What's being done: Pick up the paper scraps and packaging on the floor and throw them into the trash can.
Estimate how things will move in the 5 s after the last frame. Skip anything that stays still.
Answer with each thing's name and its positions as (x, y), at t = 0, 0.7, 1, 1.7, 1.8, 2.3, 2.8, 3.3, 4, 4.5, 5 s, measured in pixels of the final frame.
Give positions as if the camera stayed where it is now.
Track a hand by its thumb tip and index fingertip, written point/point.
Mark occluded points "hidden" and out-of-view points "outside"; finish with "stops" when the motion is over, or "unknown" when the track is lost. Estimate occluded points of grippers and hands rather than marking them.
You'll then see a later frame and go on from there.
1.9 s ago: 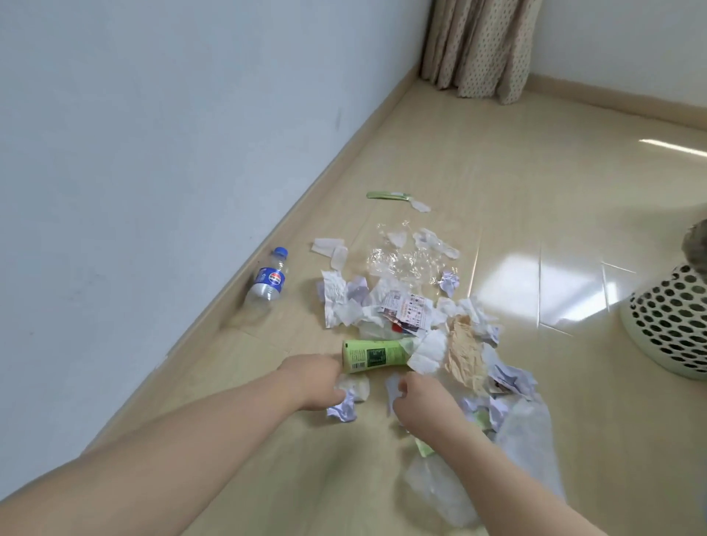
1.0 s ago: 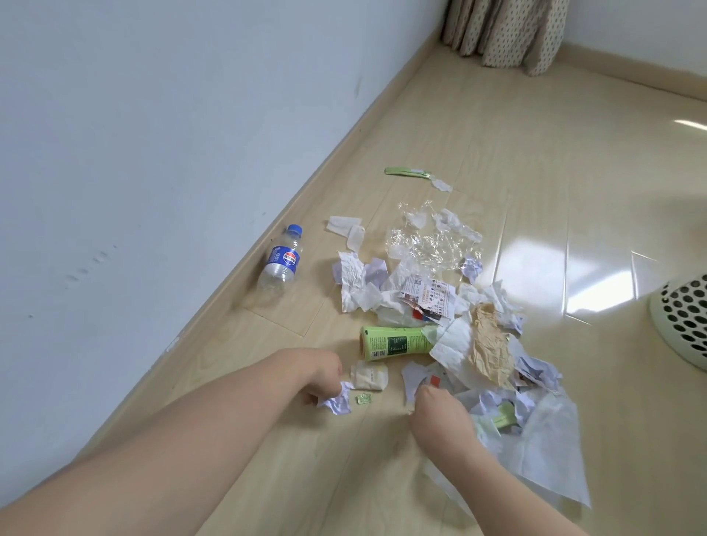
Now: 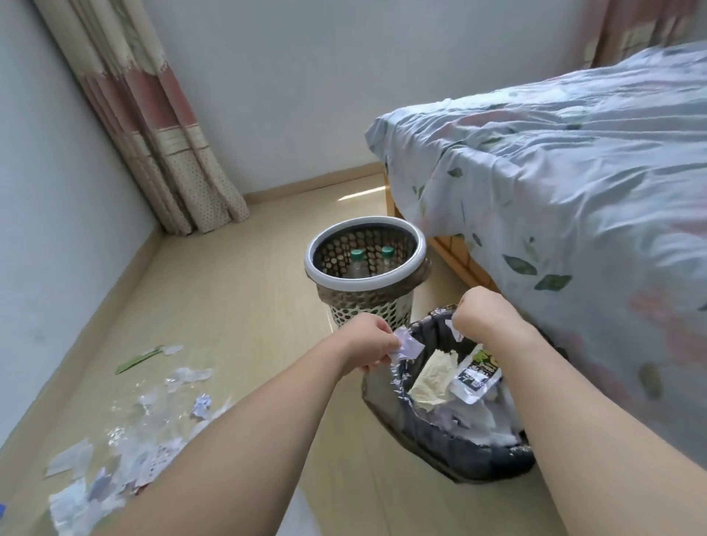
cream paper scrap: outside outside outside outside outside outside (315, 325) hidden hidden hidden hidden
pale pointed paper scrap: outside outside outside outside outside outside (388, 328) hidden hidden hidden hidden
left hand: (394, 343)/(394, 349) (272, 366)/(278, 372) (106, 445)/(120, 447) outside outside outside (312, 334)/(309, 347) (374, 351)/(382, 361) outside outside outside
right hand: (464, 322)/(463, 321) (341, 337)/(339, 340) (202, 403)/(201, 400) outside outside outside (390, 322)/(399, 328) (447, 325)/(445, 326) outside outside outside

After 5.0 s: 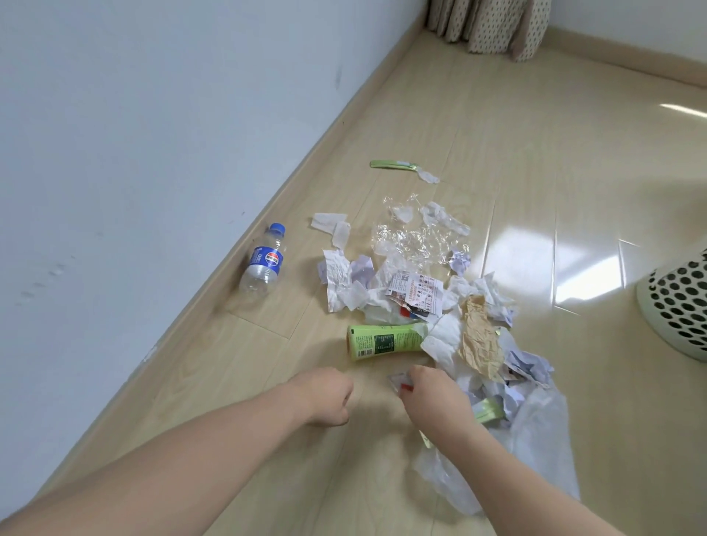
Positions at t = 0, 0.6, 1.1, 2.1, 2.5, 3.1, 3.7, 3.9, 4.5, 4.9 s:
clear wrapper with red label: (402, 385) outside outside outside outside outside hidden hidden hidden hidden
torn white tissue piece: hidden outside (704, 456) (614, 463) (614, 463) (657, 482) outside outside hidden hidden
small crumpled white scrap: hidden hidden hidden hidden (416, 394) (670, 447) outside hidden hidden hidden
long green wrapper: (486, 411) (486, 411) (486, 411) (486, 411) (486, 411) (486, 411) (486, 411) (486, 411) (486, 411) (444, 439)
left hand: (340, 409)/(337, 407) outside outside (411, 383)/(400, 367) (409, 390)/(404, 395) (528, 382)/(530, 390) outside outside (491, 352)/(486, 360) (426, 402)/(414, 391)
right hand: (411, 383)/(413, 389) outside outside (521, 428)/(513, 416) (617, 469)/(622, 449) (657, 501)/(657, 511) outside outside (599, 388)/(573, 365) (474, 465)/(470, 438)

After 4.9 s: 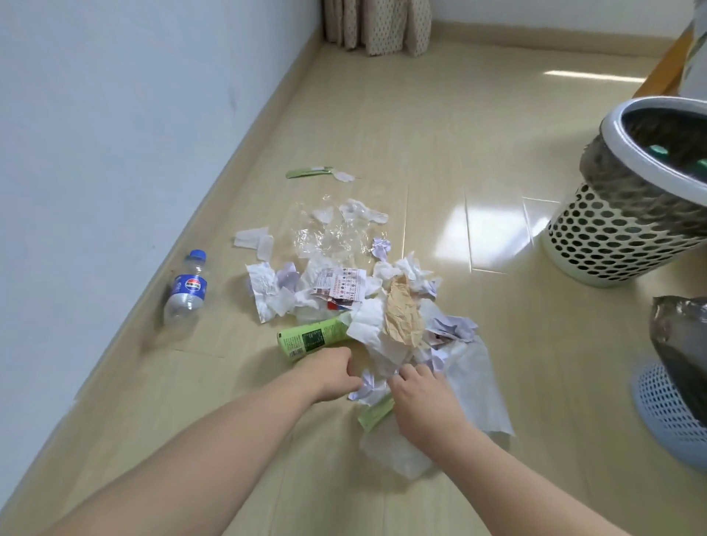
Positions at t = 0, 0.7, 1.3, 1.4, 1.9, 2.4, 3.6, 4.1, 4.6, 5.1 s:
folded lavender paper scrap: (362, 387) (329, 369) (652, 272) outside hidden hidden hidden hidden hidden hidden
long green wrapper: (378, 412) (360, 386) outside outside hidden hidden hidden outside outside hidden
large white tissue sheet: (477, 389) (477, 389) (477, 389) (477, 389) (477, 389) (477, 389) (467, 395) (497, 364) outside outside
narrow white paper scrap: hidden hidden hidden hidden hidden hidden (349, 386) (382, 346) hidden hidden
left hand: (358, 383)/(346, 376) (308, 378)/(306, 394) (659, 279)/(660, 295) outside outside (350, 370)/(351, 381) (347, 366)/(335, 379) (366, 336)/(377, 347) outside outside
right hand: (406, 428)/(399, 405) (376, 378)/(375, 387) outside outside outside (451, 367)/(453, 374) (451, 343)/(460, 354) (520, 310)/(518, 334) outside outside

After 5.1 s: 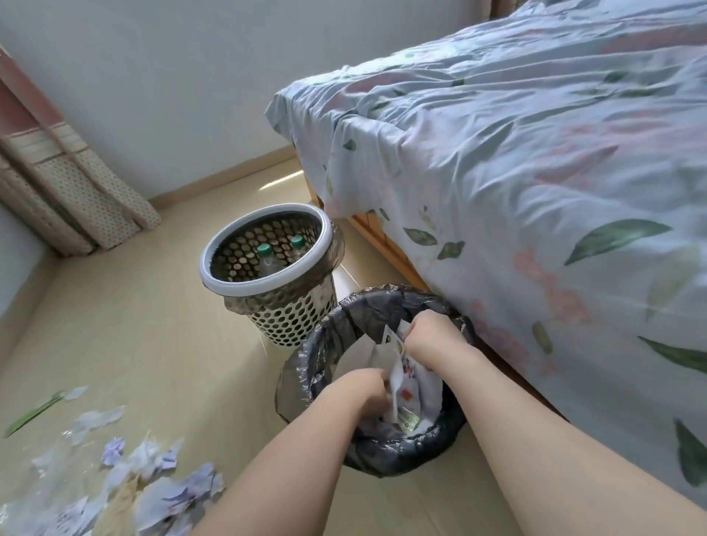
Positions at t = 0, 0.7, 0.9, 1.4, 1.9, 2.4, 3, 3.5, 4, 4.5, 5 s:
large white tissue sheet: (370, 365) (364, 386) hidden hidden hidden hidden hidden hidden hidden hidden hidden
clear plastic bag: outside outside outside outside outside outside (56, 454) (374, 340) (388, 396) (365, 378) (365, 378)
small translucent white scrap: hidden hidden hidden hidden hidden outside (145, 412) (396, 347) hidden hidden hidden
left hand: (388, 396)/(384, 384) (151, 408)/(176, 397) outside outside outside outside outside/(7, 437) (363, 371)/(382, 354) (399, 395)/(396, 385) (56, 484)/(79, 475) outside
right hand: (423, 342)/(418, 345) (203, 376)/(204, 360) (83, 515)/(90, 505) outside outside outside (160, 394)/(159, 399) (412, 341)/(406, 349) (416, 346)/(401, 343) (108, 452)/(119, 435) outside

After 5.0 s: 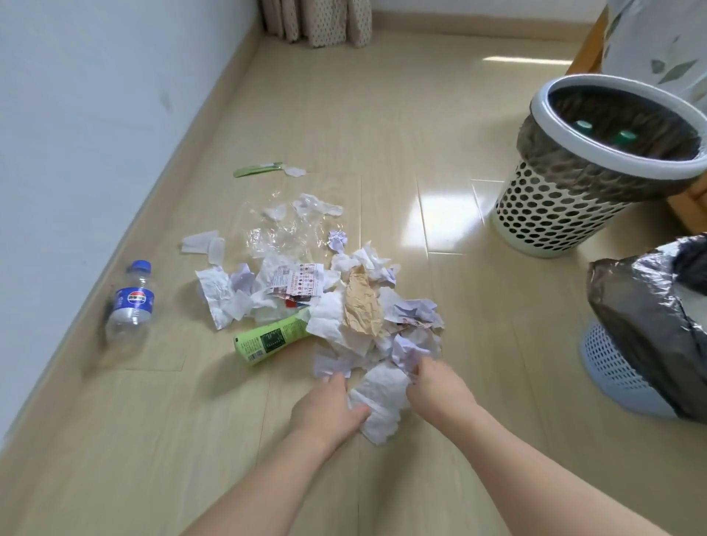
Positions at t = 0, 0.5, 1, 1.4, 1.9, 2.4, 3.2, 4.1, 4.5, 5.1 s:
crumpled white tissue: (381, 400) (325, 426) (317, 430) (331, 396) (411, 326) outside outside hidden hidden hidden
clear wrapper with black mark: hidden (381, 386) (368, 387) (383, 382) (442, 359) (685, 239) hidden hidden hidden hidden
creased lavender paper scrap: (330, 364) (330, 364) (330, 364) (330, 364) (330, 364) (330, 364) (330, 364) (330, 364) (322, 373) (331, 323)
thin beige tissue piece: hidden hidden hidden (379, 389) (379, 389) (379, 389) (379, 389) (379, 389) (363, 388) (393, 349)
left hand: (365, 401)/(348, 392) (301, 409)/(297, 407) (297, 420)/(284, 429) (306, 381)/(294, 398) (359, 310)/(352, 325) (612, 213)/(604, 219) outside (329, 380)/(326, 360) (312, 368)/(320, 369) (302, 317)/(305, 330)
right hand: (423, 386)/(409, 381) (404, 384)/(399, 380) (390, 404)/(392, 405) (398, 368)/(410, 384) (446, 333)/(463, 342) outside outside (389, 394)/(384, 387) (374, 394)/(370, 400) (420, 325)/(417, 330)

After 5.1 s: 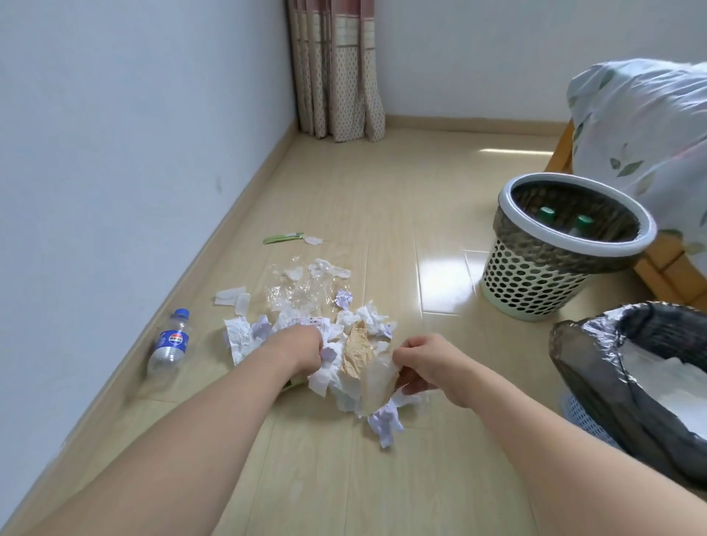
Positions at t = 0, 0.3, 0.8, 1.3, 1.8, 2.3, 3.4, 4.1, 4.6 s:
creased lavender paper scrap: (328, 356) (398, 340) (392, 362) (347, 360) (389, 356) (395, 350) hidden hidden hidden
thin beige tissue piece: (378, 381) (435, 380) (437, 395) (387, 380) (414, 351) (425, 377) (692, 406) stops
crumpled lavender paper wad: (384, 423) (384, 423) (384, 423) (384, 423) (384, 423) (384, 423) (384, 423) (390, 411) (426, 358)
small white tissue fragment: hidden hidden hidden hidden hidden (447, 400) (447, 400) (443, 394) (466, 336)
left hand: (307, 353)/(309, 363) (373, 335)/(373, 342) (362, 354)/(369, 358) (324, 351)/(327, 357) (368, 343)/(368, 350) (372, 340)/(372, 347) (541, 298)/(546, 303) (385, 422)/(388, 430) (415, 373)/(420, 376)
right hand: (399, 362)/(396, 365) (461, 368)/(464, 371) (468, 374)/(457, 367) (411, 366)/(394, 379) (448, 364)/(436, 370) (443, 352)/(441, 359) (625, 286)/(610, 282) (463, 396)/(455, 398) (499, 328)/(503, 342)

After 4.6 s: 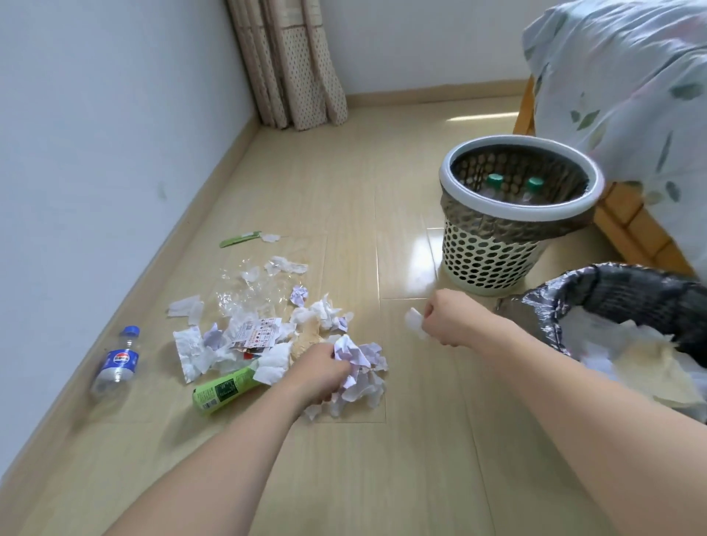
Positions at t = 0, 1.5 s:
left hand: (342, 370)/(344, 374) (354, 395)/(359, 392)
right hand: (426, 313)/(433, 327) (395, 378)/(398, 384)

